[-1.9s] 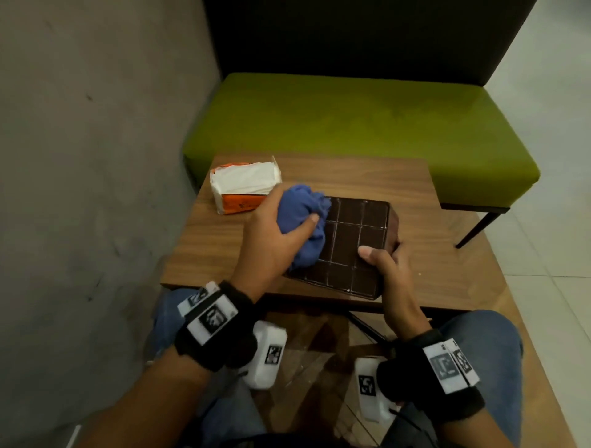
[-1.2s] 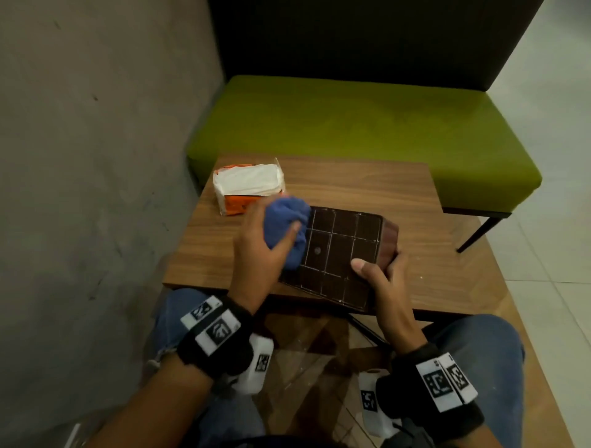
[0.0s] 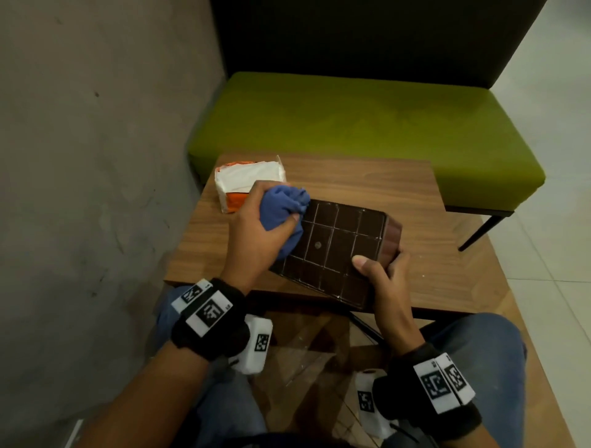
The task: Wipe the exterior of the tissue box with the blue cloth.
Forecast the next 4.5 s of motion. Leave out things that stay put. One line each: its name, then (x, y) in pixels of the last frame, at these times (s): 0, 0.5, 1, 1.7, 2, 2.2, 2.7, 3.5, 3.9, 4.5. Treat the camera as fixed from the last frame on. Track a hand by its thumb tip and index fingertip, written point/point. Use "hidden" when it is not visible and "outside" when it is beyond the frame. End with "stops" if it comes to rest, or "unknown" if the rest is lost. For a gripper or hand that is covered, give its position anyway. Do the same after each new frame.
blue cloth: (284, 214) (288, 214) (283, 210) (288, 204) (339, 256) (294, 231) (292, 225) (326, 197) (355, 266) (270, 252)
dark brown tissue box: (340, 251) (349, 245) (346, 252) (343, 248) (345, 223) (356, 231) (352, 233) (351, 256) (351, 226) (370, 239)
flat dark brown box lid: (331, 249) (338, 244) (331, 249) (333, 246) (335, 219) (346, 229) (345, 228) (330, 255) (345, 223) (370, 226)
left hand: (300, 217)/(291, 195) (302, 212)/(293, 188) (299, 206)/(279, 180) (302, 211)/(295, 191) (343, 268)/(341, 239) (303, 243)/(300, 221) (300, 232)/(297, 213) (333, 212)/(334, 185) (353, 291)/(359, 259) (278, 246)/(274, 225)
right hand: (360, 260)/(378, 238) (361, 256)/(392, 227) (351, 262)/(383, 239) (360, 257)/(384, 238) (354, 229)/(384, 230) (368, 238)/(394, 236) (359, 244)/(384, 249) (341, 272)/(387, 239) (368, 229)/(381, 245) (403, 222)/(393, 229)

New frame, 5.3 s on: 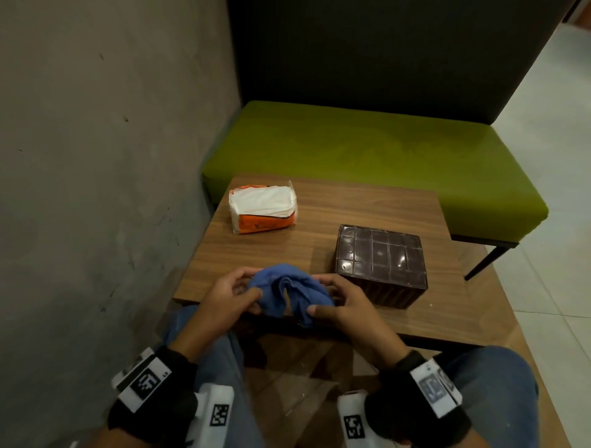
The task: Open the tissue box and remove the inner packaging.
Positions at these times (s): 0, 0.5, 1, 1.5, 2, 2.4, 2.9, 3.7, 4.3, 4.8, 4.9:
blue cloth: (288, 290) (259, 287) (254, 236) (267, 271) stops
dark brown tissue box: (380, 265) (380, 265) (380, 265) (380, 265) (376, 264) (367, 269) (364, 271) (371, 264) stops
flat dark brown box lid: (380, 256) (380, 256) (380, 256) (380, 256) (370, 252) (363, 257) (360, 260) (376, 250) (357, 173) (368, 213) (367, 215)
left hand: (269, 288)/(268, 273) (243, 238)/(244, 245) (218, 237)/(225, 232) (277, 269)/(282, 250) (354, 288)/(353, 219) (348, 291)/(349, 225) (344, 294)/(348, 227) (349, 273)/(352, 228) (325, 164)/(321, 167) (343, 208)/(334, 213) (342, 208)/(333, 216)
right hand: (306, 308)/(305, 281) (289, 295)/(294, 289) (296, 252)/(290, 242) (295, 279)/(292, 263) (379, 289)/(377, 222) (375, 294)/(368, 234) (373, 296)/(364, 237) (381, 286)/(391, 218) (407, 280)/(406, 274) (404, 285)/(405, 276) (404, 285)/(405, 275)

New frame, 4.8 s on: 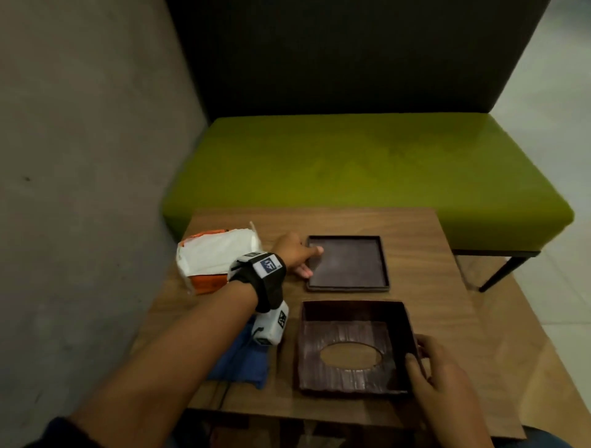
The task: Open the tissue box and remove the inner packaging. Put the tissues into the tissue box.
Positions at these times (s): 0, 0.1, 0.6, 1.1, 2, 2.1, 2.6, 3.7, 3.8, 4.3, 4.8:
stack of white tissues: (218, 251) (218, 251) (218, 251) (231, 251) (185, 250) (223, 295) (299, 418) (312, 379) (304, 382) (290, 426) (330, 366)
left hand: (321, 249)/(310, 257) (318, 251)/(308, 261) (231, 268)/(227, 256) (244, 257)/(239, 249) (146, 227)/(171, 217) (187, 259)/(215, 257) (284, 339)/(306, 336) (273, 398)/(289, 356) (286, 402)/(284, 353) (260, 392)/(271, 352) (286, 381)/(270, 320)
right hand: (404, 359)/(405, 341) (405, 357)/(405, 339) (384, 333)/(396, 327) (390, 334)/(394, 330) (373, 339)/(391, 287) (329, 342)/(346, 295) (294, 374)/(292, 351) (335, 363)/(338, 327) (326, 373)/(327, 336) (347, 396)/(333, 339) (356, 341)/(368, 310)

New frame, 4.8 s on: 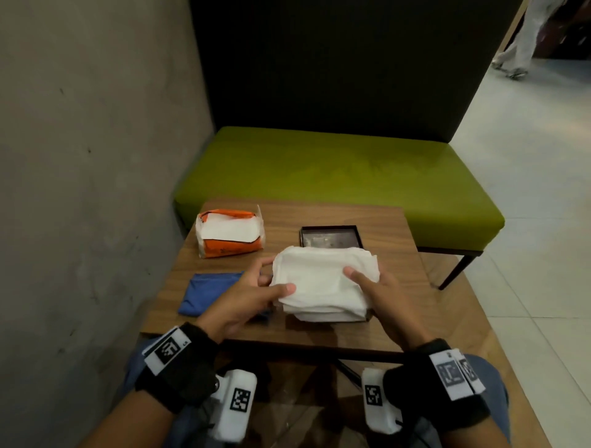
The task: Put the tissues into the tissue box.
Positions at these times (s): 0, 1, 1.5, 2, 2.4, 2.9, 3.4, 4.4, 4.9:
stack of white tissues: (325, 282) (336, 268) (332, 275) (330, 279) (332, 278) (326, 281) stops
stack of white tissues: (230, 228) (230, 228) (230, 228) (230, 228) (230, 228) (230, 228) (240, 231) (224, 202) (270, 244)
left hand: (297, 287)/(282, 258) (312, 271)/(313, 268) (316, 287)/(314, 285) (320, 285)/(311, 284) (306, 279)/(307, 277) (251, 221)/(256, 221) (242, 243)/(239, 229) (218, 203)/(215, 199) (245, 223)/(255, 228)
right hand: (342, 267)/(350, 255) (356, 278)/(347, 268) (352, 288)/(343, 283) (341, 291)/(337, 293) (319, 288)/(311, 284) (308, 294)/(304, 289) (308, 290)/(308, 279) (308, 281)/(313, 261) (300, 229)/(303, 232)

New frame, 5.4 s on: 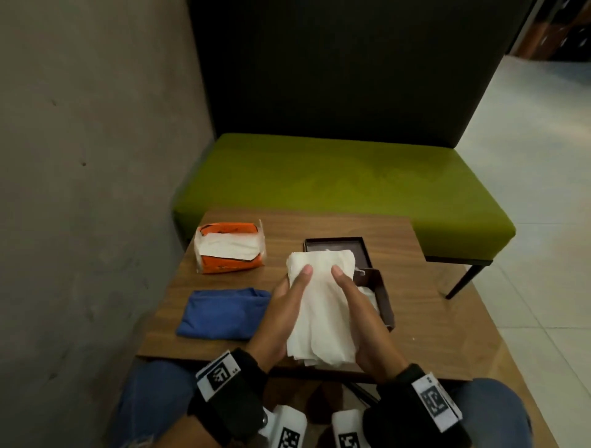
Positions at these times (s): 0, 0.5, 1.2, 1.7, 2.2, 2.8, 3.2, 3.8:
stack of white tissues: (321, 307) (330, 304) (336, 298) (342, 298) (335, 297) (349, 293) stops
stack of white tissues: (229, 246) (229, 246) (229, 246) (229, 246) (229, 246) (229, 246) (241, 241) (243, 233)
left hand: (316, 267)/(320, 270) (332, 283)/(325, 270) (304, 284)/(312, 273) (317, 286)/(311, 268) (323, 301)/(317, 298) (239, 254)/(238, 240) (244, 257)/(244, 245) (232, 236)/(233, 238)
right hand: (327, 269)/(310, 272) (340, 282)/(341, 271) (364, 287)/(354, 277) (371, 290)/(372, 291) (338, 306)/(337, 288) (318, 307)/(315, 299) stops

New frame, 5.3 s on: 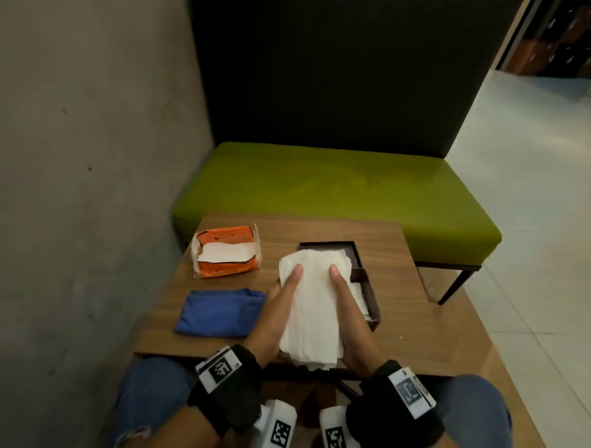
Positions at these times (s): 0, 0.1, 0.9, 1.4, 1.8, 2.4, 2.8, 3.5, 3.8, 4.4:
stack of white tissues: (313, 307) (313, 306) (314, 296) (327, 299) (335, 281) (331, 294) (326, 291) (322, 296) stops
stack of white tissues: (227, 252) (227, 252) (227, 252) (227, 252) (227, 252) (227, 252) (227, 252) (232, 253) (241, 242) (226, 236)
left hand: (305, 265)/(312, 272) (304, 266)/(310, 267) (284, 283)/(286, 276) (295, 285)/(301, 275) (307, 278)/(299, 258) (317, 294)/(321, 283) (311, 301)/(315, 297) (238, 268)/(235, 251) (238, 246)/(231, 245) (222, 224)/(228, 221)
right hand: (325, 266)/(300, 276) (332, 268)/(306, 275) (321, 300)/(324, 278) (346, 296)/(335, 282) (354, 274)/(366, 263) (344, 293)/(344, 269) (319, 306)/(328, 290) (316, 312)/(326, 292) (315, 310)/(325, 291) (316, 303)/(328, 287)

